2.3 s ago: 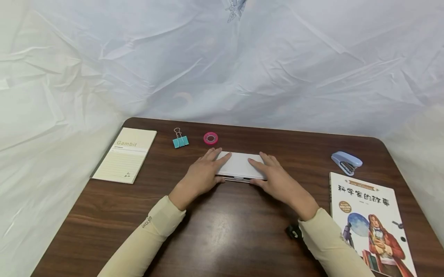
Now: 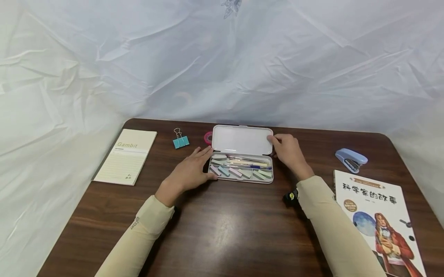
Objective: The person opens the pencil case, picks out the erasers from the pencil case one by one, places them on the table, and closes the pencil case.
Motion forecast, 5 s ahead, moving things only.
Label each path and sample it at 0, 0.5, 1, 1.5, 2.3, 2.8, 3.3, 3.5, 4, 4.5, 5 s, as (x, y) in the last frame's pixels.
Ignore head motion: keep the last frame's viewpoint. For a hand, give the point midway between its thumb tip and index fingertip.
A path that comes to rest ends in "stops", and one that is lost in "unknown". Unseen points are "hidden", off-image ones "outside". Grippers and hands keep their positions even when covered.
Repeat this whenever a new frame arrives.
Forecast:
light green eraser: (263, 175) (263, 175) (263, 175) (263, 175) (262, 174) (265, 174) (271, 167) (270, 174) (270, 173) (272, 173) (286, 164)
right hand: (271, 143) (273, 145) (277, 142) (268, 170) (268, 174) (268, 175) (276, 168) (275, 171) (277, 173) (278, 174) (293, 163)

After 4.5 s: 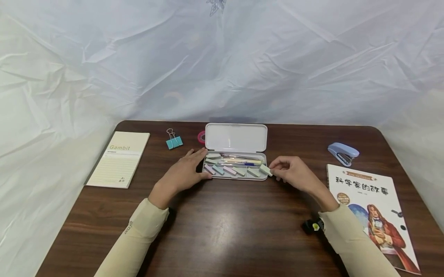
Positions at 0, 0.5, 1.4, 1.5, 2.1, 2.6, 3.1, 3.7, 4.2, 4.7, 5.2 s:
light green eraser: (266, 170) (280, 160) stops
light green eraser: (253, 173) (253, 173) (253, 173) (253, 173) (253, 173) (253, 173) (252, 173) (252, 171) (263, 167) (279, 168) (294, 165)
right hand: (272, 171) (286, 159) (288, 156) (287, 156) (261, 168) (257, 173) (257, 174) (258, 173) (268, 166) (286, 169) (300, 167)

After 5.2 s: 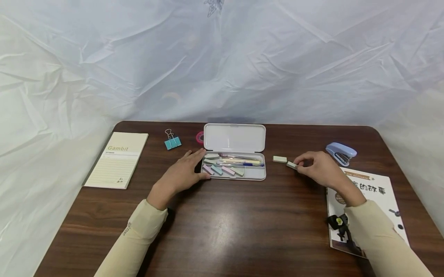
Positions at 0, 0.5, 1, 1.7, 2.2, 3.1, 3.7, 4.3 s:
right hand: (298, 167) (303, 162) (303, 162) (299, 164) (270, 165) (243, 172) stops

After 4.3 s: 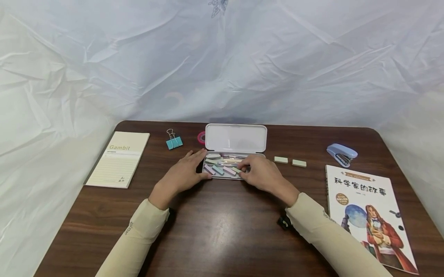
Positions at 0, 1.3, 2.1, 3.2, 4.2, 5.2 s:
light green eraser: (237, 170) (252, 166) (283, 168) stops
right hand: (241, 172) (257, 167) (287, 170) (286, 171) (284, 173) (238, 170)

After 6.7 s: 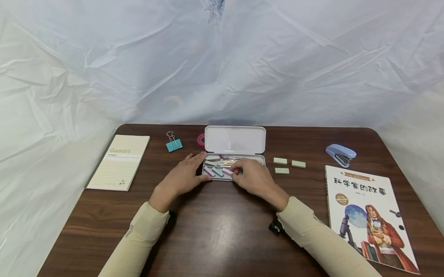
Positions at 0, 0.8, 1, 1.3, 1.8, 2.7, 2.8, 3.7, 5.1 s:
pink eraser: (228, 172) (230, 171) (236, 168) (248, 164) (280, 162) (300, 171) (300, 171) (300, 174) hidden
right hand: (233, 175) (236, 173) (240, 171) (253, 167) (286, 165) (308, 174) (308, 174) (307, 178) (265, 165)

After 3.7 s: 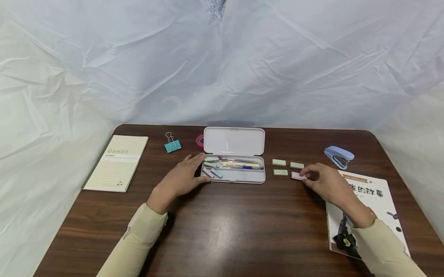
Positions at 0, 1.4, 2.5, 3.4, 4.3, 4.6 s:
light blue eraser: (216, 173) (216, 173) (216, 173) (216, 173) (218, 171) (227, 170)
right hand: (306, 180) (264, 167) (225, 172) (219, 174) (223, 174) (233, 173)

